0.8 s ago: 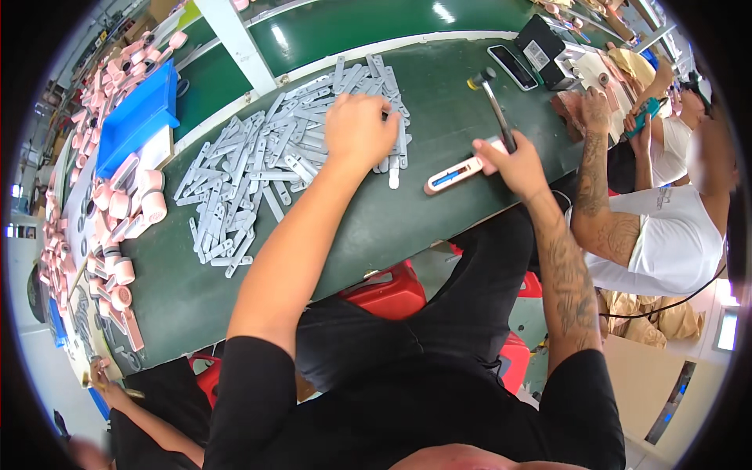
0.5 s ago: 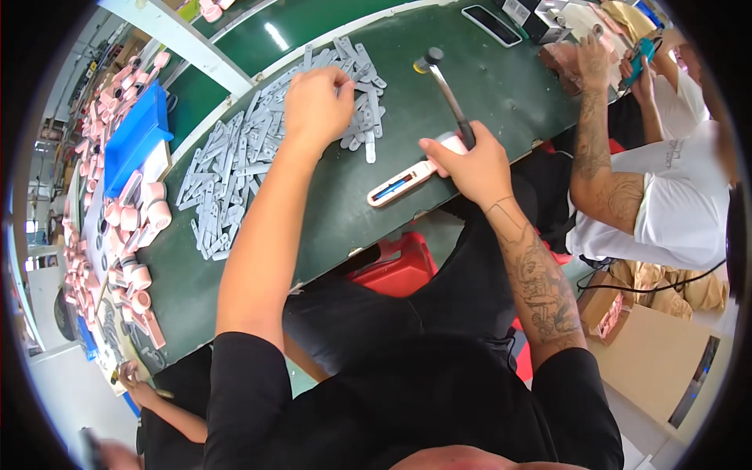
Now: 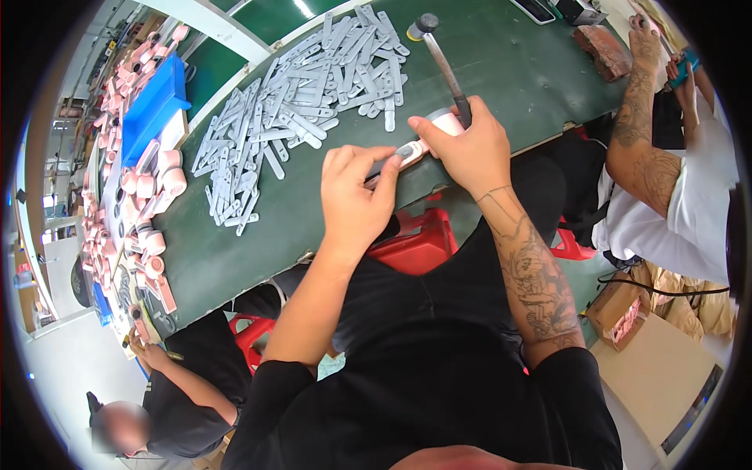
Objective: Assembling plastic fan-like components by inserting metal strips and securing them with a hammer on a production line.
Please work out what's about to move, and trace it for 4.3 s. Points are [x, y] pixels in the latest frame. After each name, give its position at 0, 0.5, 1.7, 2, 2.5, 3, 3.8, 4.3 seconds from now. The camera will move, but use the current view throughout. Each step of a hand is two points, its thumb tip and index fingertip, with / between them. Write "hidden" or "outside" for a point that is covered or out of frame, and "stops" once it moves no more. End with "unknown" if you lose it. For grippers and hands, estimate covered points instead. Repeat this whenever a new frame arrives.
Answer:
small hammer with black grip: [447, 72] [448, 85] [454, 171] [455, 167] [414, 189] [490, 49] [477, 77] [475, 76]
pink handheld fan body: [414, 149] [424, 147] [418, 155] [417, 153] [423, 148] [378, 153] hidden hidden
grey cover strip: [391, 161] [400, 160] [395, 168] [395, 165] [407, 156] [359, 166] hidden hidden
left hand: [394, 160]/[389, 152] [409, 154]/[406, 150] [395, 184]/[380, 174] [396, 181]/[381, 170] [398, 182]/[374, 156] [350, 183]/[340, 171] [133, 226]/[120, 230] unknown
right hand: [413, 123]/[458, 119] [457, 121]/[472, 106] [489, 215]/[477, 179] [492, 215]/[480, 180] [460, 219]/[445, 187] [515, 79]/[516, 62] [497, 92]/[505, 75] [493, 92]/[504, 89]

